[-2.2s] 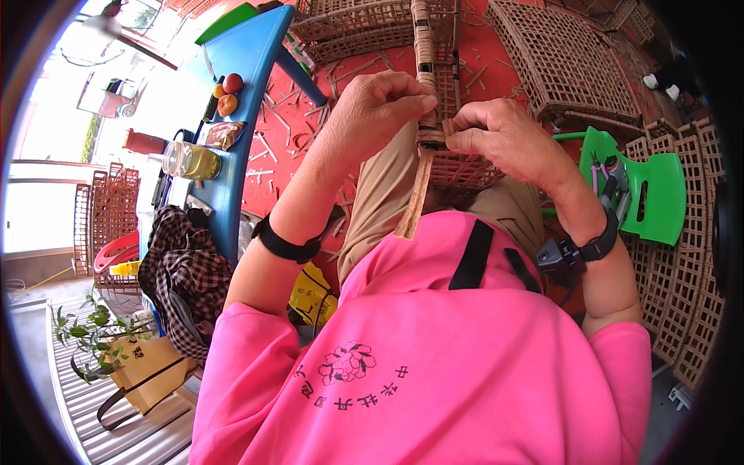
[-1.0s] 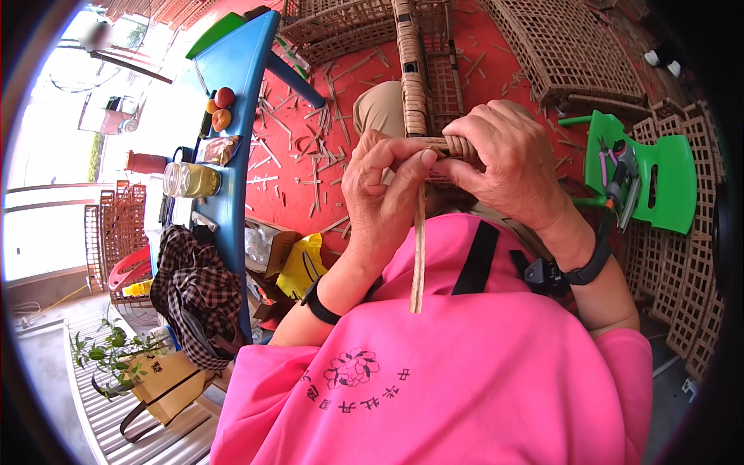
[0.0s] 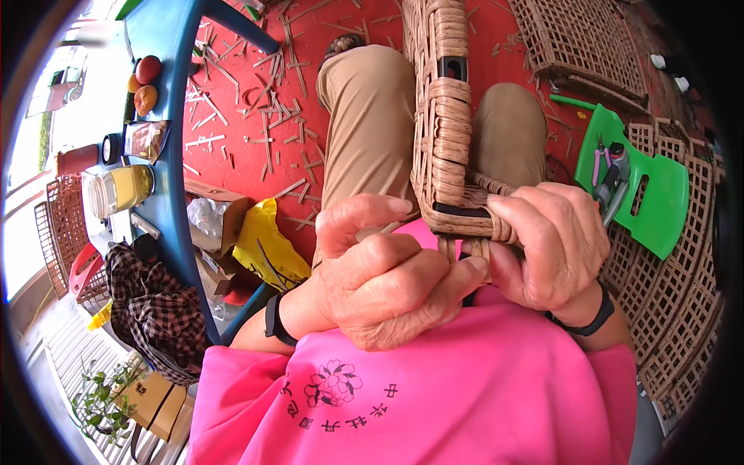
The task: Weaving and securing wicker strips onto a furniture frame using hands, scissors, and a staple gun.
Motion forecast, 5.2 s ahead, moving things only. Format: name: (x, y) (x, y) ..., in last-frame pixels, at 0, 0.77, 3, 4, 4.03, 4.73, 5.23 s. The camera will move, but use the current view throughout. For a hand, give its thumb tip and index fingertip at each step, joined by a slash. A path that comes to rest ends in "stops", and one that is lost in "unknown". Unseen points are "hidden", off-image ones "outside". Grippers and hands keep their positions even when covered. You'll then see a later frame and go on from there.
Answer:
woven wicker furniture frame: (444, 139) (463, 126) (403, 52) (505, 32) (507, 30) (494, 21) (464, 109)
long wicker strip: hidden hidden hidden (276, 138) (276, 138) (279, 139) (267, 107)
left hand: (453, 273)/(464, 260) (472, 193)/(471, 183) (498, 195)/(492, 182) (282, 169)/(279, 166) (281, 169)/(278, 166) (288, 165)/(286, 166) (304, 116)/(305, 116)
right hand: (485, 221)/(507, 193) (523, 262)/(546, 215) (501, 199)/(510, 172) (323, 84)/(333, 77) (328, 84)/(337, 77) (323, 85)/(331, 76) (509, 244)/(541, 204)

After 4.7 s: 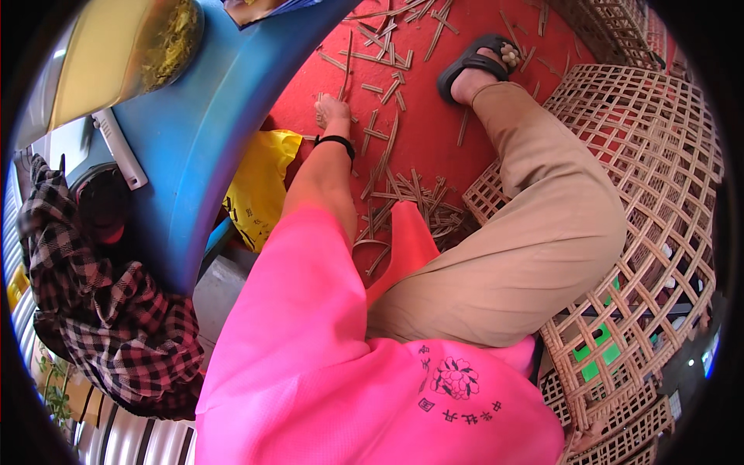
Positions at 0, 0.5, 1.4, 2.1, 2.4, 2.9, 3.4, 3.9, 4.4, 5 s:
woven wicker furniture frame: (645, 221) (612, 325) (620, 398) (622, 396) (620, 399) (623, 400) (617, 420) (608, 409) (617, 401) (624, 399)
long wicker strip: (346, 67) (433, 64) outside outside outside outside outside outside outside outside
left hand: (336, 103)/(332, 102) (459, 115)/(458, 114) (575, 428)/(583, 432) (567, 423)/(580, 433) (568, 428)/(579, 431) (574, 422)/(582, 429) (567, 441)/(573, 452) (568, 425)/(573, 437) (572, 414)/(577, 425) (572, 411)/(579, 423)
right hand: (467, 76)/(479, 74) (567, 411)/(588, 394) (564, 404)/(569, 420) (563, 407)/(569, 420) (564, 409)/(569, 421) (565, 410)/(571, 422) (571, 416)/(576, 427) (595, 403)/(600, 395) stops

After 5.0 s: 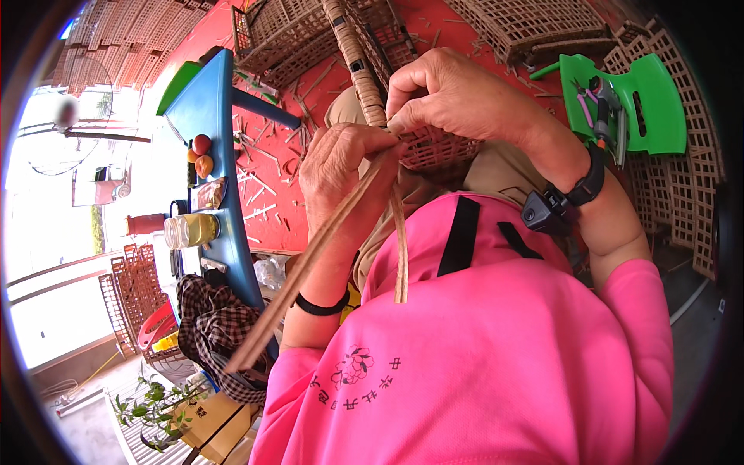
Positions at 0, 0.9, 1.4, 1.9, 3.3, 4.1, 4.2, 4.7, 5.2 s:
woven wicker furniture frame: (381, 87) (380, 83) (383, 80) (386, 76) (396, 90) (411, 37) (420, 32) (437, 16) (427, 30)
long wicker strip: (308, 256) (268, 138) (279, 102) (292, 65) (280, 93) (317, 11) (325, 15) (312, 39) (307, 45)
left hand: (396, 154)/(388, 146) (403, 140)/(385, 117) (400, 139)/(386, 105) (397, 139)/(391, 120) (400, 132)/(402, 122) (415, 72)/(415, 67) (421, 68)/(421, 63) (420, 80)/(417, 72) (424, 83)/(431, 73)
right hand: (398, 126)/(402, 120) (395, 123)/(405, 122) (399, 104)/(403, 116) (397, 100)/(401, 113) (495, 134)/(502, 96) (470, 80)/(472, 60) (480, 87)/(475, 64) (580, 113)/(583, 105) (595, 118)/(612, 117)

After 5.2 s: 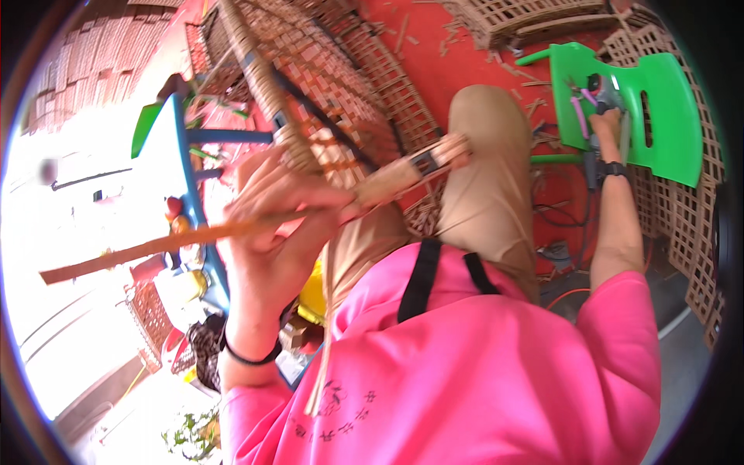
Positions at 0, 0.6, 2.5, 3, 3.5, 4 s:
woven wicker furniture frame: (331, 122) (354, 196) (332, 155) (333, 158) (346, 147) (338, 115)
long wicker strip: (192, 237) (262, 135) (267, 103) (273, 113) (265, 97) (249, 189)
gray staple gun: (607, 102) (666, 210) (444, 267) (447, 251) (487, 232) (606, 181)
left hand: (333, 212)/(337, 202) (341, 192)/(345, 179) (346, 176)/(349, 160) (336, 171)/(341, 154) (335, 160)/(337, 143) (347, 183)/(327, 156)
right hand: (593, 114)/(613, 112) (618, 242)/(634, 224) (428, 312)/(440, 240) (439, 292)/(447, 231) (462, 256)/(493, 208) (591, 186)/(610, 164)

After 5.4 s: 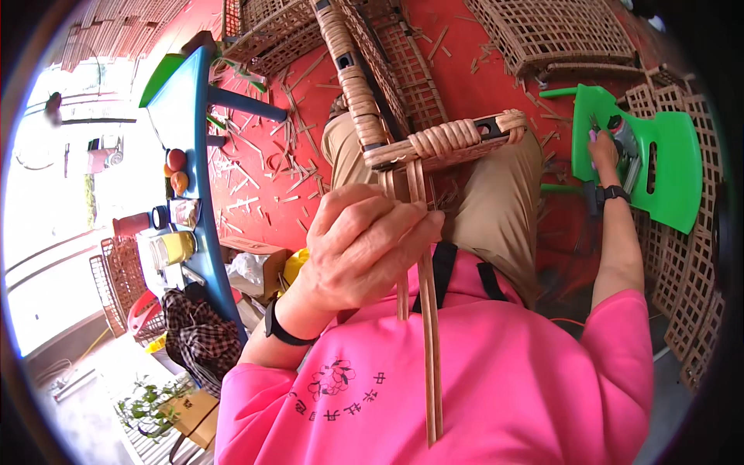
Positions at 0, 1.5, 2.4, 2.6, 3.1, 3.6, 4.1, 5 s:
woven wicker furniture frame: (389, 105) (374, 122) (358, 116) (361, 115) (354, 125) (336, 123) (337, 110) (338, 140)
long wicker strip: (427, 291) (429, 272) (428, 274) (431, 273) (419, 268) (407, 275) (409, 267) (415, 262)
pink-handled scissors: (594, 134) (517, 211) (483, 135) (482, 137) (473, 139) (463, 152) (469, 154) (524, 128)
left hand: (425, 231)/(436, 218) (413, 212)/(430, 192) (419, 209)/(431, 189) (423, 207)/(434, 189) (418, 219)/(430, 201) (407, 188)/(404, 179) (404, 190)/(404, 185) (311, 158)/(282, 136)
right hand: (592, 132)/(598, 135) (525, 240)/(522, 221) (506, 161)/(490, 85) (510, 158)/(492, 82) (520, 152)/(474, 90) (509, 165)/(473, 99) (520, 167)/(500, 97) (523, 162)/(543, 70)

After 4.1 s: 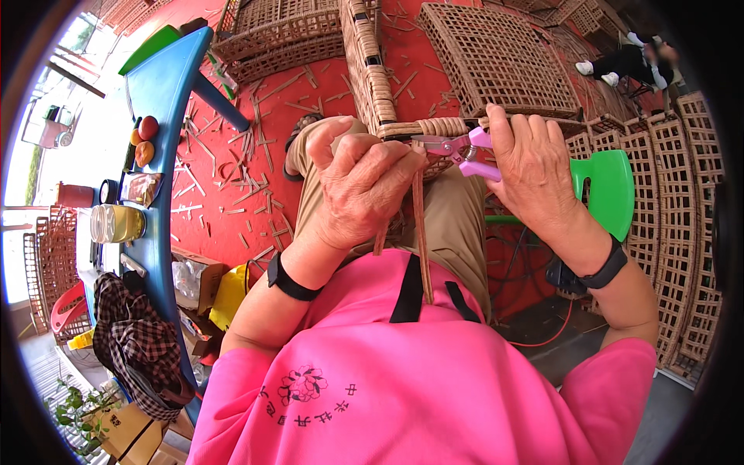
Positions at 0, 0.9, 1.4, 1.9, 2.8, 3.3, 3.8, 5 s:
woven wicker furniture frame: (377, 91) (383, 107) (413, 115) (427, 71) (392, 96) (369, 76) (364, 99) (331, 116)
long wicker strip: (421, 227) (426, 221) (426, 219) (390, 217) (407, 43) (409, 37) (388, 93) hidden
pink-handled scissors: (463, 149) (511, 126) (529, 182) (529, 151) (538, 172) stops
left hand: (410, 169)/(419, 159) (351, 119)/(337, 91) (385, 183)/(415, 118) (407, 135)/(409, 124) (419, 101)/(418, 93) (411, 98)/(412, 90) (366, 74)/(347, 47) (360, 196)/(337, 167)
right hand: (493, 169)/(493, 110) (499, 161)/(524, 95) (518, 170)/(515, 171) (515, 151)/(535, 156) (440, 144)/(452, 112) (414, 125)/(432, 115) (405, 135)/(404, 118) (330, 148)/(338, 148)

